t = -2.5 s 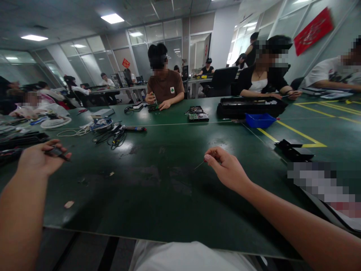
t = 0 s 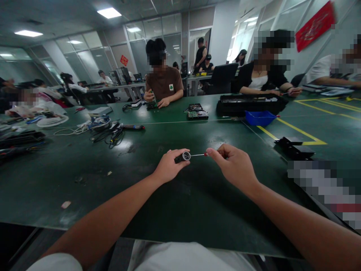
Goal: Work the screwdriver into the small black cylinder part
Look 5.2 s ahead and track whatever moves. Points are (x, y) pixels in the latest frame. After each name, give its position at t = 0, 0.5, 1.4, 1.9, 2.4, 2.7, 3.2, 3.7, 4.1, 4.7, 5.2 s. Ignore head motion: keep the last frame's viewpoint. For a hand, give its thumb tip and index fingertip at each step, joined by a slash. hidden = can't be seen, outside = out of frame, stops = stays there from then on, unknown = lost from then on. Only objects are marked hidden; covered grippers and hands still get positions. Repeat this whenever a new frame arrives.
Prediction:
right hand: (208, 149)/(219, 162) (205, 156)/(207, 157) (208, 153)/(202, 155) (208, 155)/(205, 154) (217, 142)/(213, 147) (214, 146)/(210, 149) (208, 153)/(206, 155) (208, 154)/(204, 149) (209, 153)/(206, 148) (211, 149)/(208, 155) (212, 148)/(207, 154)

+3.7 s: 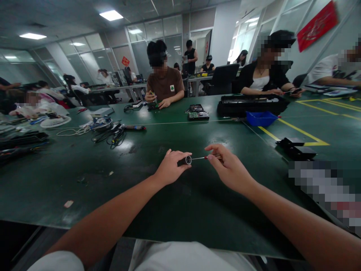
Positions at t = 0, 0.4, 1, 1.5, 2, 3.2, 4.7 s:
right hand: (209, 155)/(205, 150) (209, 154)/(206, 149) (211, 150)/(208, 155) (212, 148)/(207, 154) (212, 149)/(208, 149) (214, 145)/(210, 148) (211, 149)/(205, 153)

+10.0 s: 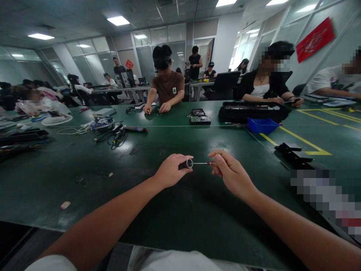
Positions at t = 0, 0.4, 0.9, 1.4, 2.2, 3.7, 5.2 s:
small black cylinder with silver rim: (187, 164) (189, 166) (189, 166) (188, 166) (189, 167) (189, 169) (193, 170)
left hand: (191, 170)/(194, 158) (192, 169)/(197, 158) (192, 171)/(196, 159) (192, 172)/(196, 158) (193, 173)/(197, 160) (193, 175)/(197, 162) (198, 176)/(198, 168)
right hand: (214, 157)/(208, 156) (219, 149)/(216, 155) (222, 149)/(217, 154) (214, 157)/(212, 157) (213, 156)/(212, 158) (211, 159)/(207, 160) (216, 156)/(213, 157)

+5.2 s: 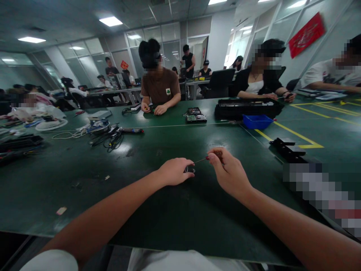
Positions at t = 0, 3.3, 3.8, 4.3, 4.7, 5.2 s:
small black cylinder with silver rim: (189, 169) hidden hidden (33, 177) (40, 164) (101, 151)
small screwdriver with red collar: (208, 157) (204, 162) stops
right hand: (210, 154)/(207, 156) (205, 156)/(203, 159) stops

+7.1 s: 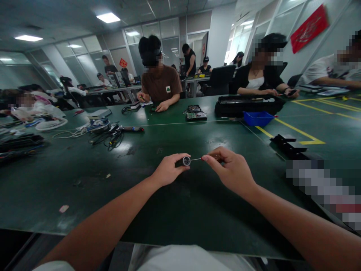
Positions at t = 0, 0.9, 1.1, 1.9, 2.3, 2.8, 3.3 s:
right hand: (204, 157)/(207, 160) (207, 157)/(201, 152) (207, 155)/(205, 153) (212, 148)/(208, 151) (207, 155)/(206, 156) (209, 154)/(203, 152) (210, 150)/(208, 151)

